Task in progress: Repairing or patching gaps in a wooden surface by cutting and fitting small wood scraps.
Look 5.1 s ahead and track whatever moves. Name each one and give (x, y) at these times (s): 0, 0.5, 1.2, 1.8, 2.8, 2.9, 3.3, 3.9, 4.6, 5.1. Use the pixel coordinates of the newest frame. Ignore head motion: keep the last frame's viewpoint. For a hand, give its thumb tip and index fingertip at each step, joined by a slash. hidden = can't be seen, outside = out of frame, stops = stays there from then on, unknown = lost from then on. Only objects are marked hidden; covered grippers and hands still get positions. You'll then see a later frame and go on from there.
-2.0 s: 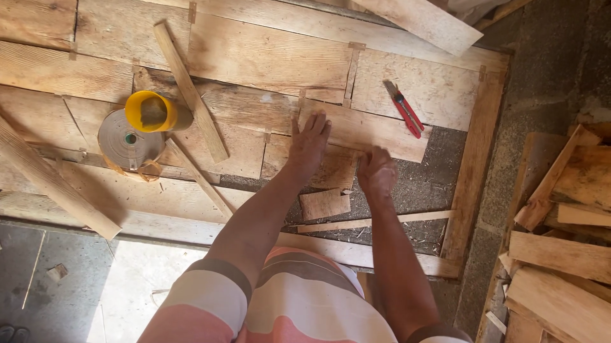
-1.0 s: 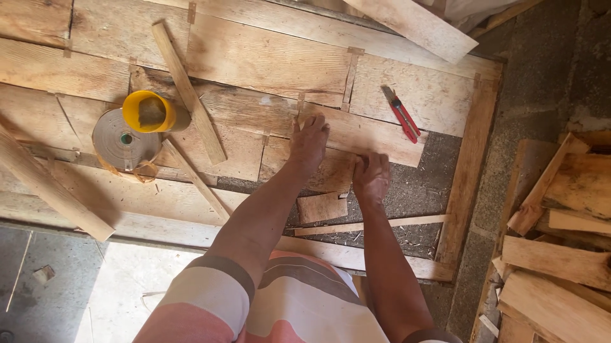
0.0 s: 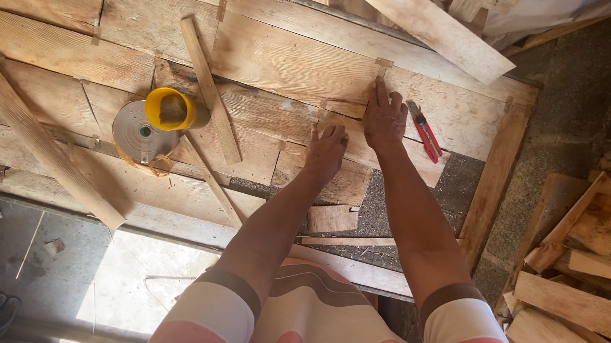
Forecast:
red utility knife: (425, 132) (425, 132) (435, 133) (403, 215) (250, 224) (237, 222) (161, 237) (162, 220) (182, 214) (229, 212)
short strip of brown paper tape: hidden hidden hidden hidden hidden hidden (153, 205) (150, 214) (153, 213) (156, 221)
left hand: (340, 148)/(344, 137) (346, 142)/(342, 139) (337, 153)/(338, 142) (322, 172)/(326, 157) (133, 174)/(139, 175) (142, 182)/(148, 179) (156, 211)/(155, 200) (155, 227)/(154, 207) (157, 224)/(155, 204) (149, 220)/(142, 209)
right hand: (372, 116)/(375, 85) (398, 136)/(402, 111) (428, 153)/(438, 152) (402, 222)/(409, 222) (250, 234)/(252, 217) (237, 238)/(236, 219) (179, 239)/(165, 232) (182, 217)/(171, 214) (193, 214)/(196, 210) (240, 216)/(240, 206)

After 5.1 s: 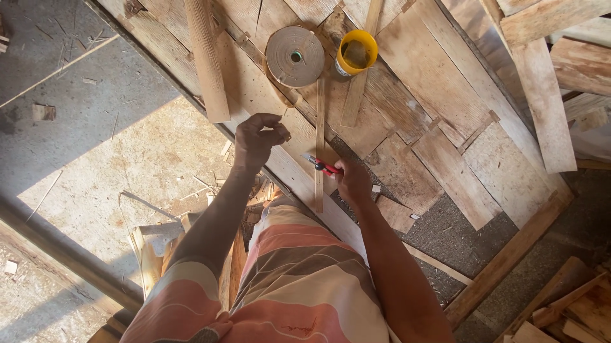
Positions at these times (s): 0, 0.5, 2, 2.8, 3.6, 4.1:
red utility knife: (325, 166) (337, 169) stops
short strip of brown paper tape: (285, 134) (326, 127) (357, 71) (354, 63) (367, 57) (359, 62)
left hand: (282, 130)/(280, 118) (318, 121)/(318, 119) (350, 66)/(352, 50) (354, 61)/(321, 53) (340, 46)/(321, 48) (355, 54)/(349, 52)
right hand: (333, 174)/(337, 167) (330, 132)/(331, 128) (365, 76)/(364, 73) (362, 63)/(379, 52) (379, 59)/(393, 54) (370, 63)/(382, 58)

